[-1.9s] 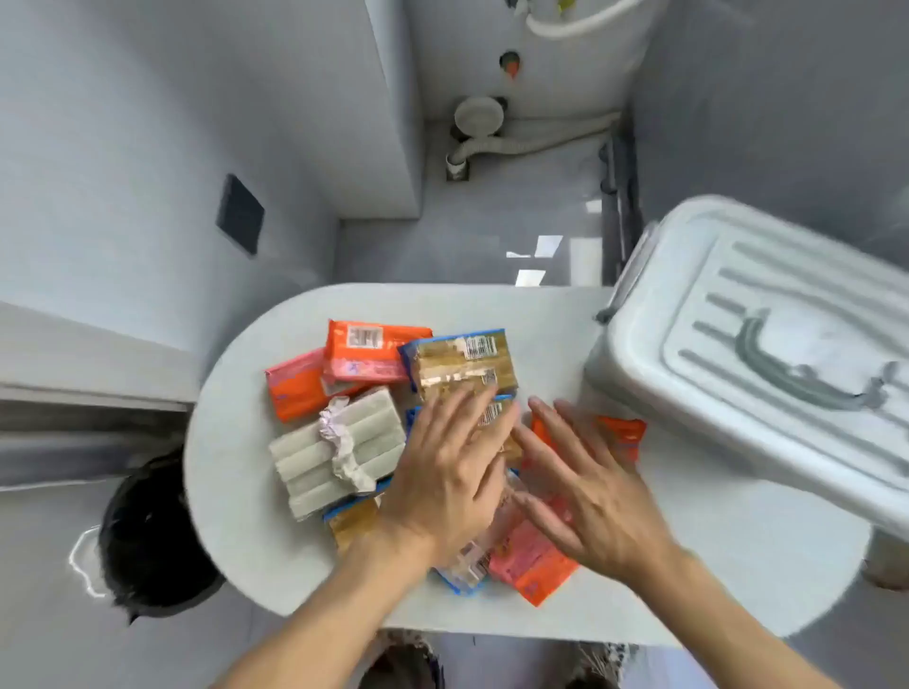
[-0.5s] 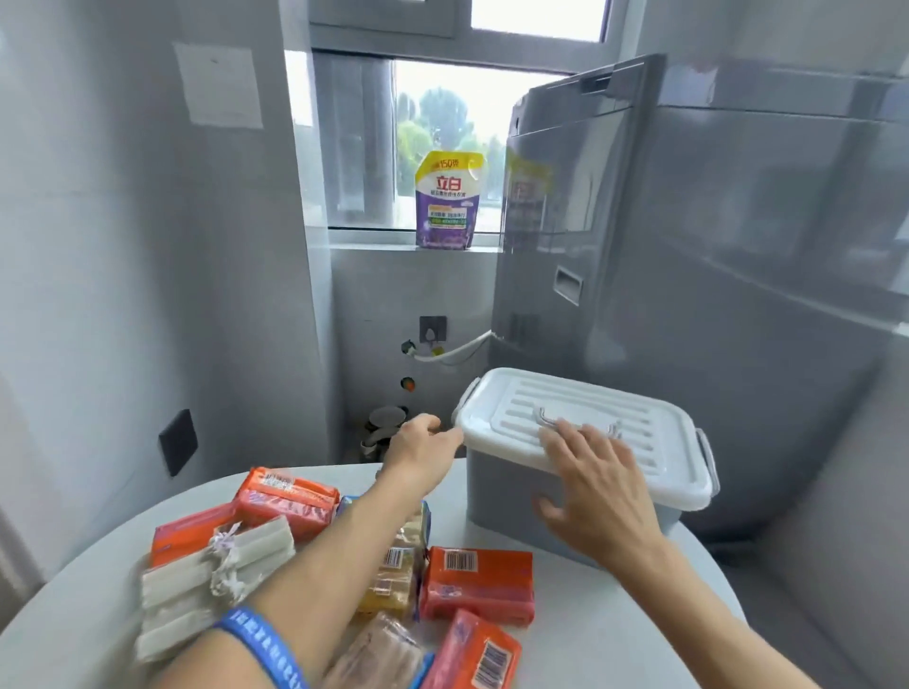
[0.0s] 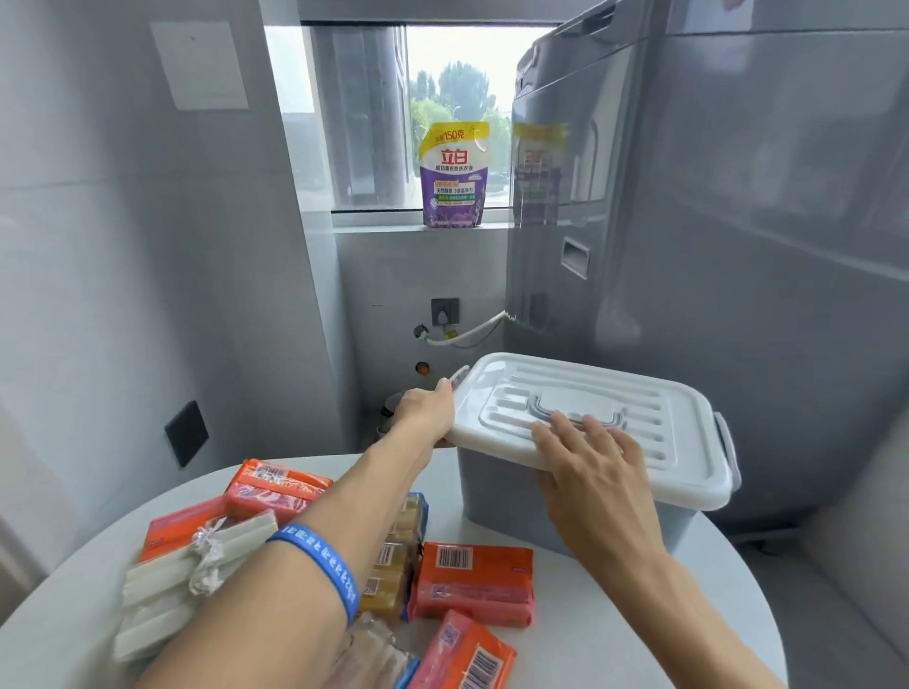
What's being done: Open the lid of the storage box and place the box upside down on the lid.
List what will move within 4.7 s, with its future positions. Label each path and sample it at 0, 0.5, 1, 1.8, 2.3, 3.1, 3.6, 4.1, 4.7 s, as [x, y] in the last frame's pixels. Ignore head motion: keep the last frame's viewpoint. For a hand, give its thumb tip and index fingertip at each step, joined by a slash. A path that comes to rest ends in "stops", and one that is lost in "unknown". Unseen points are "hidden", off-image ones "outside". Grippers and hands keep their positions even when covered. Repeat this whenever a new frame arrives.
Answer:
white box lid with handle: [589, 422] [589, 422] [569, 423] [555, 408] [596, 393] [666, 397] [610, 485] [577, 552] [577, 552]
blue storage box: [533, 500] [533, 500] [533, 500] [533, 500] [533, 500] [420, 351] [461, 363] [616, 430] [586, 464]
left hand: [440, 384]/[445, 410] [560, 469]/[557, 435] [559, 484]/[555, 438] [561, 461]/[550, 426] [568, 476]/[533, 381] [405, 385]/[410, 370] [451, 398]/[443, 381] [577, 444]/[572, 430] [476, 445]/[501, 450]
right hand: [557, 480]/[550, 439] [650, 421]/[659, 414] [716, 448]/[709, 462] [664, 427]/[687, 399] [747, 415]/[777, 386] [796, 482]/[812, 470] [729, 525]/[730, 510] [742, 548]/[730, 513] [701, 520]/[678, 522]

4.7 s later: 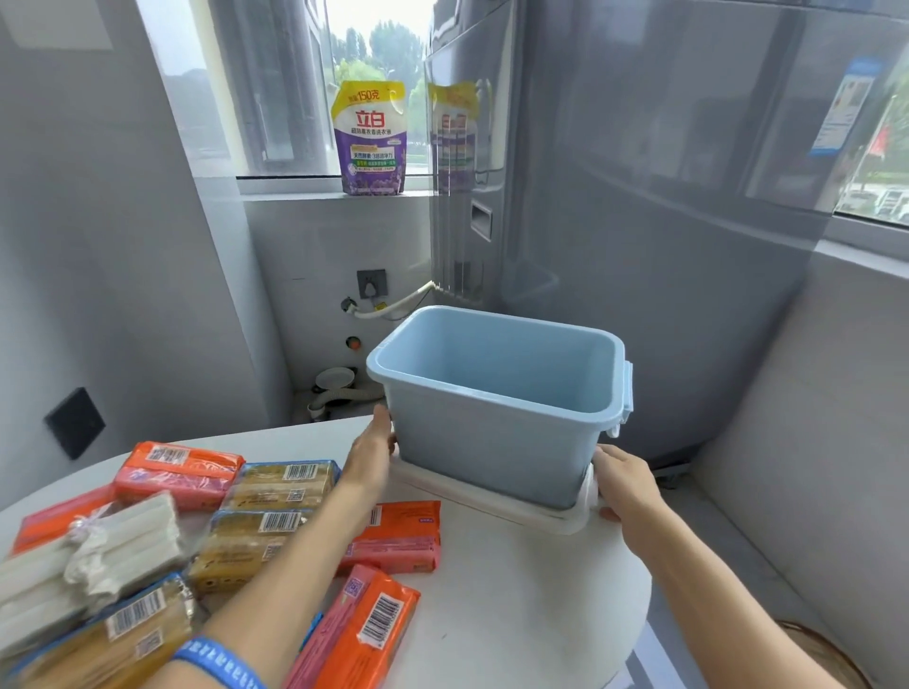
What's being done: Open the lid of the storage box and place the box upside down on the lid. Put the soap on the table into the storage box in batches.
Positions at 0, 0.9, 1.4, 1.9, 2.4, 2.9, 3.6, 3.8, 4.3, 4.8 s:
orange wrapped soap bar: [395, 534] [395, 534] [380, 528] [294, 422] [401, 322] [441, 388] [427, 418] [404, 415] hidden hidden
orange wrapped soap bar: [357, 628] [357, 628] [346, 673] [450, 479] [533, 323] [521, 405] [530, 425] stops
yellow soap in blue-edged wrapper: [111, 636] [111, 636] [111, 636] [111, 636] [111, 636] [111, 636] [111, 636] [111, 636] outside [29, 686]
pale soap in blue-edged wrapper: [232, 673] [232, 673] [232, 673] [232, 673] [232, 673] [232, 673] [232, 673] [232, 673] outside [200, 657]
left hand: [382, 407]/[410, 410] [356, 558]/[395, 507] [365, 558]/[396, 487] [270, 422]/[328, 421] [418, 292]/[409, 315] [441, 400]/[424, 388] [415, 445]/[419, 445] [416, 389]/[431, 381] [169, 621]/[186, 580] [169, 614]/[159, 585]
right hand: [590, 457]/[571, 462] [391, 651]/[344, 603] outside/[324, 627] [449, 438]/[402, 469] [509, 303]/[514, 316] [515, 406]/[519, 395] [520, 457]/[510, 459] [495, 421]/[473, 412] [248, 685]/[191, 641] [238, 648]/[274, 613]

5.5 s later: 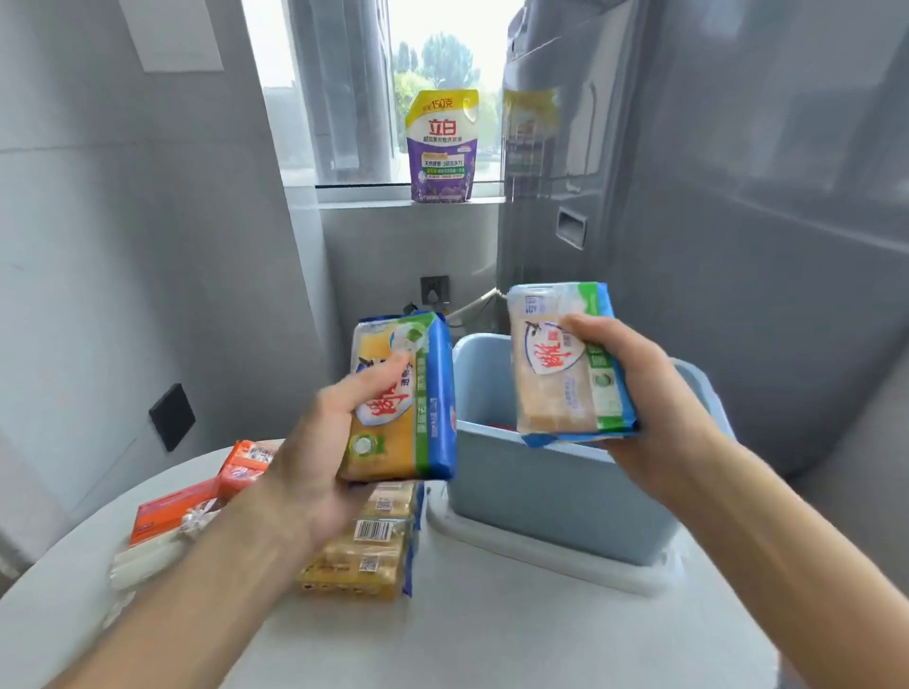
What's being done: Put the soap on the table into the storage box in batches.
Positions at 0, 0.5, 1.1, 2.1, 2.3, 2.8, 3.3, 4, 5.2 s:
orange wrapped soap bar: [246, 467] [246, 467] [246, 467] [249, 475] [247, 467] [281, 397] [583, 326] [629, 434] [620, 438]
orange wrapped soap bar: [173, 509] [173, 509] [173, 509] [208, 507] [218, 499] [107, 407] [393, 367] [548, 427] [546, 426]
yellow soap in blue-edged wrapper: [401, 398] [506, 405] [511, 426] hidden hidden [490, 417] stops
pale soap in blue-edged wrapper: [568, 362] [558, 426] [556, 444] hidden hidden hidden hidden hidden hidden
left hand: [434, 373]/[445, 373] [515, 406]/[486, 376] [479, 426]/[484, 419] [187, 525]/[231, 478] [212, 511]/[210, 477] [92, 377]/[158, 386] [395, 339]/[424, 359] [533, 420]/[524, 418] [346, 450]/[359, 427]
right hand: [557, 336]/[536, 348] [559, 421]/[576, 415] [596, 462]/[602, 467] [276, 488]/[263, 455] [250, 495]/[268, 458] [310, 374]/[264, 404] [567, 301]/[575, 316] [633, 406]/[626, 399] [492, 400]/[473, 406]

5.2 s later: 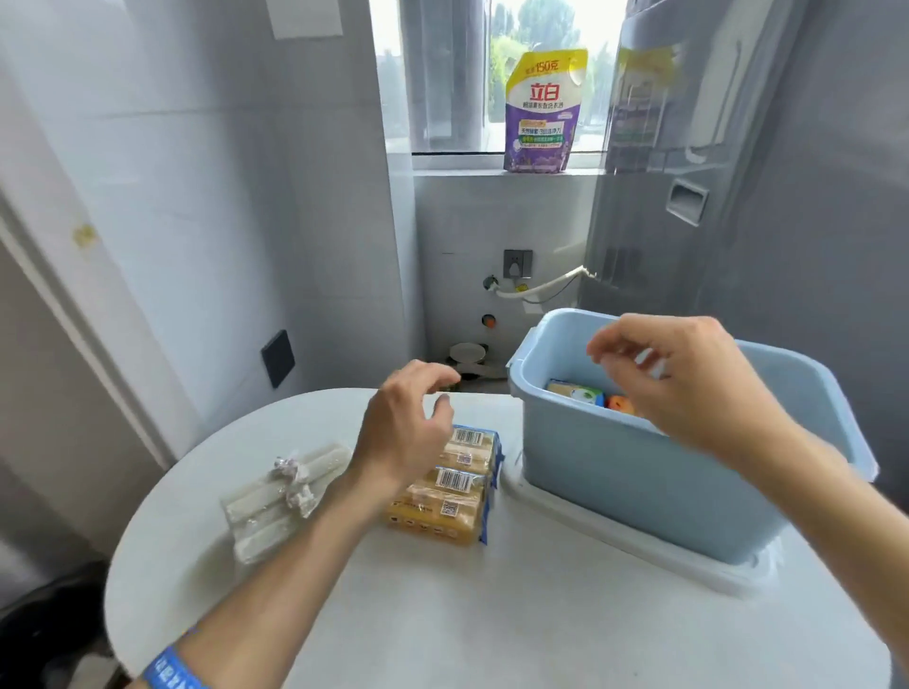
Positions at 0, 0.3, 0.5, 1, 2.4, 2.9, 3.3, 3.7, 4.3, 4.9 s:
yellow soap in blue-edged wrapper: [466, 449] [466, 449] [466, 449] [470, 478] [596, 387] [593, 388] [570, 380] stops
yellow soap in blue-edged wrapper: [440, 501] [440, 501] [422, 501] [447, 568] [716, 422] [729, 431] [741, 423] stops
tied bundle of white soap: [287, 500] [287, 500] [287, 500] [287, 500] [287, 500] [287, 500] [287, 500] [331, 483] [575, 347] [664, 381]
left hand: [435, 403]/[448, 384] [419, 472]/[428, 445] [391, 459]/[422, 455] [467, 516]/[451, 460] [571, 371]/[573, 367] [582, 376]/[607, 382] [373, 447]/[364, 402] [361, 482]/[335, 430] [571, 350]/[587, 339] [681, 391]/[620, 400]
right hand: [590, 370]/[569, 374] [425, 546]/[424, 478] [418, 544]/[435, 469] [460, 608]/[456, 524] [731, 379]/[731, 362] [720, 398]/[669, 399] [451, 437]/[427, 445] [345, 527]/[383, 484] [588, 348]/[560, 359] [670, 399]/[690, 413]

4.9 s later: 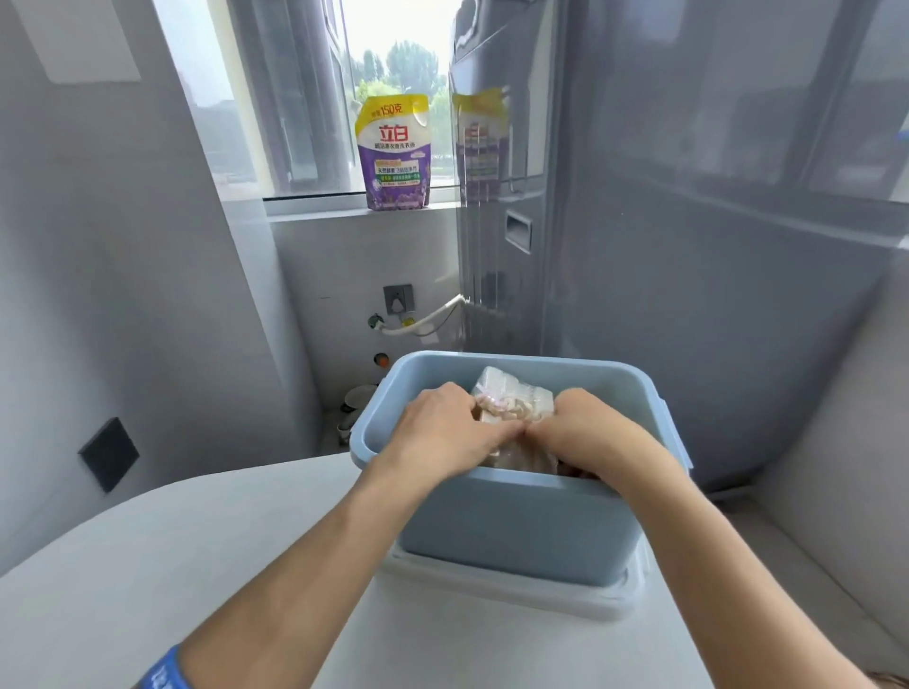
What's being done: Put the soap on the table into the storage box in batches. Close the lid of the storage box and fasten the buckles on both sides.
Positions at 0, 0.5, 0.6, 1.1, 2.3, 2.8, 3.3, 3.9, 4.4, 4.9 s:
white box lid with handle: [511, 585] [511, 585] [511, 585] [511, 585] [621, 513] [300, 453] [313, 450] [310, 452] [301, 454] [316, 408]
blue storage box: [514, 476] [514, 476] [507, 477] [395, 446] [312, 504] [315, 557] [315, 557] [315, 557] [315, 557] [329, 495]
left hand: [526, 423]/[475, 442] [387, 441]/[392, 434] [390, 446]/[400, 437] [243, 460]/[235, 441] [390, 521]/[378, 508] [114, 452]/[133, 444] [157, 482]/[165, 472] [163, 493]/[169, 495] [146, 490]/[160, 462] [213, 442]/[173, 416]
right hand: [521, 431]/[542, 441] [640, 414]/[661, 382] [640, 438]/[655, 404] [548, 410]/[557, 339] [562, 531]/[621, 521] [265, 547]/[309, 463] [415, 439]/[454, 423] [447, 434]/[454, 444] [450, 439]/[453, 440] [431, 396]/[459, 374]

